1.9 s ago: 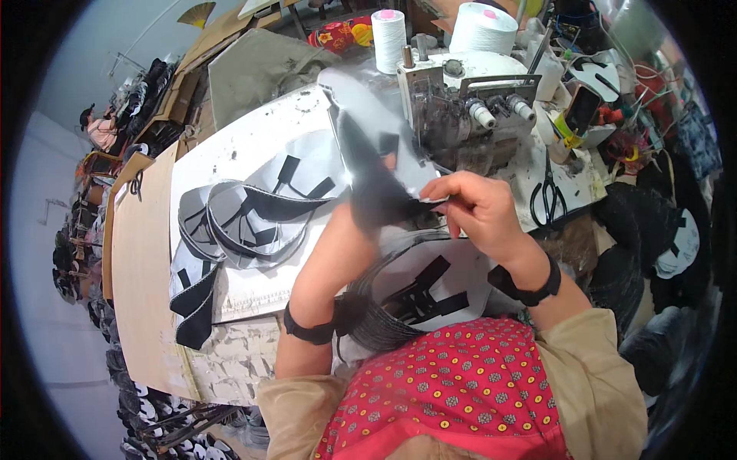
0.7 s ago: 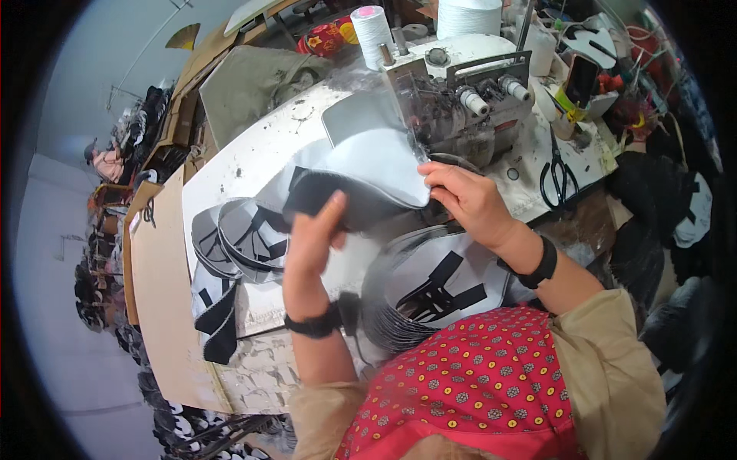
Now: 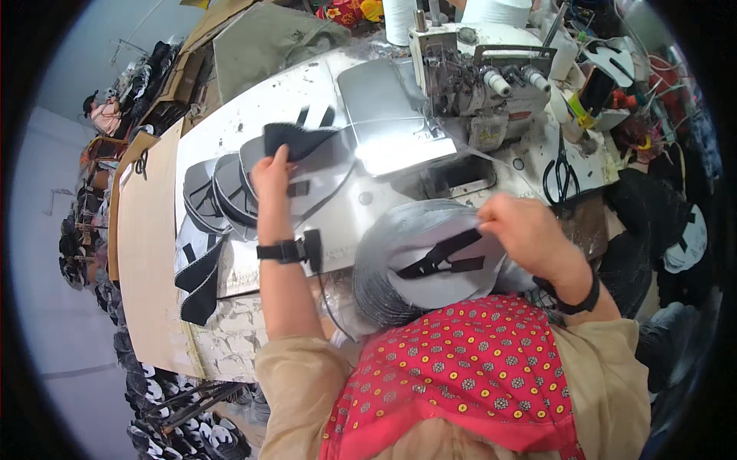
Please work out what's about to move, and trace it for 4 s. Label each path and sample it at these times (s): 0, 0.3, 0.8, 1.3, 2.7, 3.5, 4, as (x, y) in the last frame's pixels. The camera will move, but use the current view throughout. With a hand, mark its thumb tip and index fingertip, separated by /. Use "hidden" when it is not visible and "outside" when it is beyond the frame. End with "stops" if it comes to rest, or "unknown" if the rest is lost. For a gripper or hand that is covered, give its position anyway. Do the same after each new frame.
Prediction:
grey and black fabric shoe upper: (299, 161) (301, 150) (291, 147) (291, 147) (291, 147) hidden hidden
grey and black fabric shoe upper: (435, 253) (430, 172) (378, 127) (392, 115) (382, 144) (292, 168) (280, 171)
grey and black fabric shoe upper: hidden (441, 262) (441, 262) (441, 262) (441, 262) (438, 206) (381, 119)
left hand: (287, 146)/(284, 157) (304, 137)/(309, 144) (335, 131)/(334, 151) (391, 184)/(409, 146) (379, 181)/(386, 213) (268, 146)/(255, 153) (334, 121)/(338, 119)
right hand: (480, 229)/(490, 218) (457, 160)/(448, 158) (437, 176)/(435, 157) (449, 173)/(448, 164) (458, 165)/(462, 153) (475, 172)/(472, 164) (431, 181)/(425, 164)

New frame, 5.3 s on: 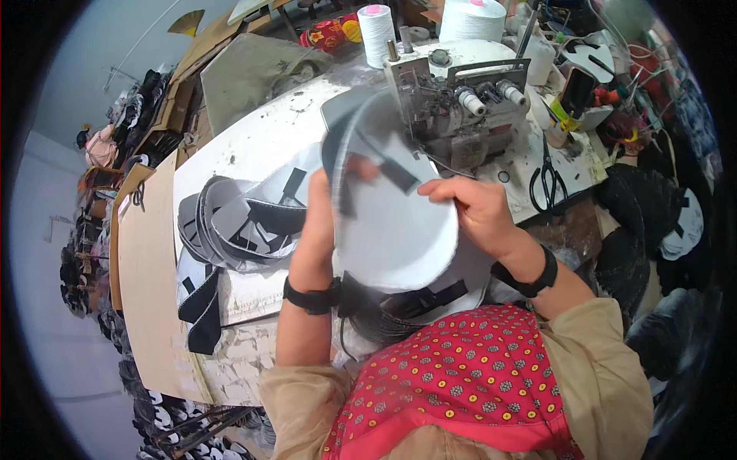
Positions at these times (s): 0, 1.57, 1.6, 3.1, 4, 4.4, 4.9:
grey and black fabric shoe upper: (389, 195) (273, 194) (274, 204) (274, 204) (274, 204) hidden hidden
grey and black fabric shoe upper: (435, 294) (404, 215) (395, 202) (408, 208) (356, 160) (287, 204) (268, 211)
grey and black fabric shoe upper: hidden (433, 301) (433, 301) (433, 301) (433, 301) (416, 276) (384, 179)
left hand: (359, 169)/(369, 176) (298, 167)/(301, 177) (301, 163)/(310, 171) (381, 181)/(380, 159) (390, 190)/(387, 185) (267, 181)/(263, 193) (301, 155)/(333, 148)
right hand: (437, 208)/(433, 198) (440, 178)/(431, 177) (438, 173)/(429, 171) (430, 198)/(424, 183) (438, 222)/(446, 213) (454, 259)/(452, 253) (431, 167)/(422, 162)

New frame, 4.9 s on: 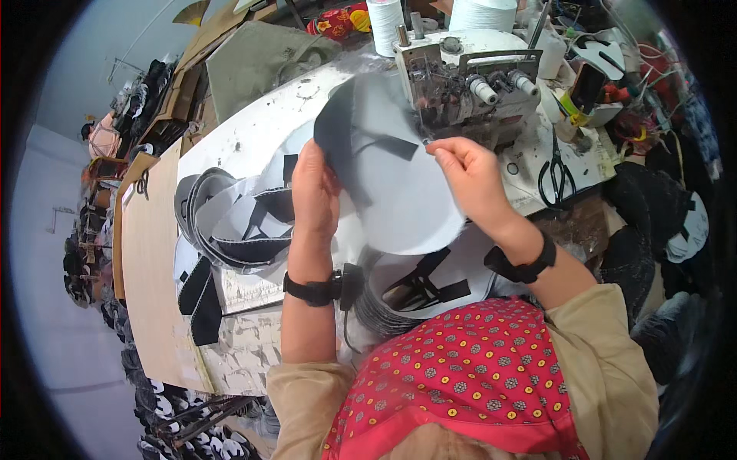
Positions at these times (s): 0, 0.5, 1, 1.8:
grey and black fabric shoe upper: (389, 167) (357, 160) (390, 124) (368, 137)
left hand: (304, 142)/(338, 135) (354, 183)/(358, 211) (372, 198)/(373, 163) (319, 138)/(330, 133)
right hand: (437, 155)/(428, 150) (436, 180)/(437, 162) (438, 186)/(438, 175) (442, 193)/(439, 187)

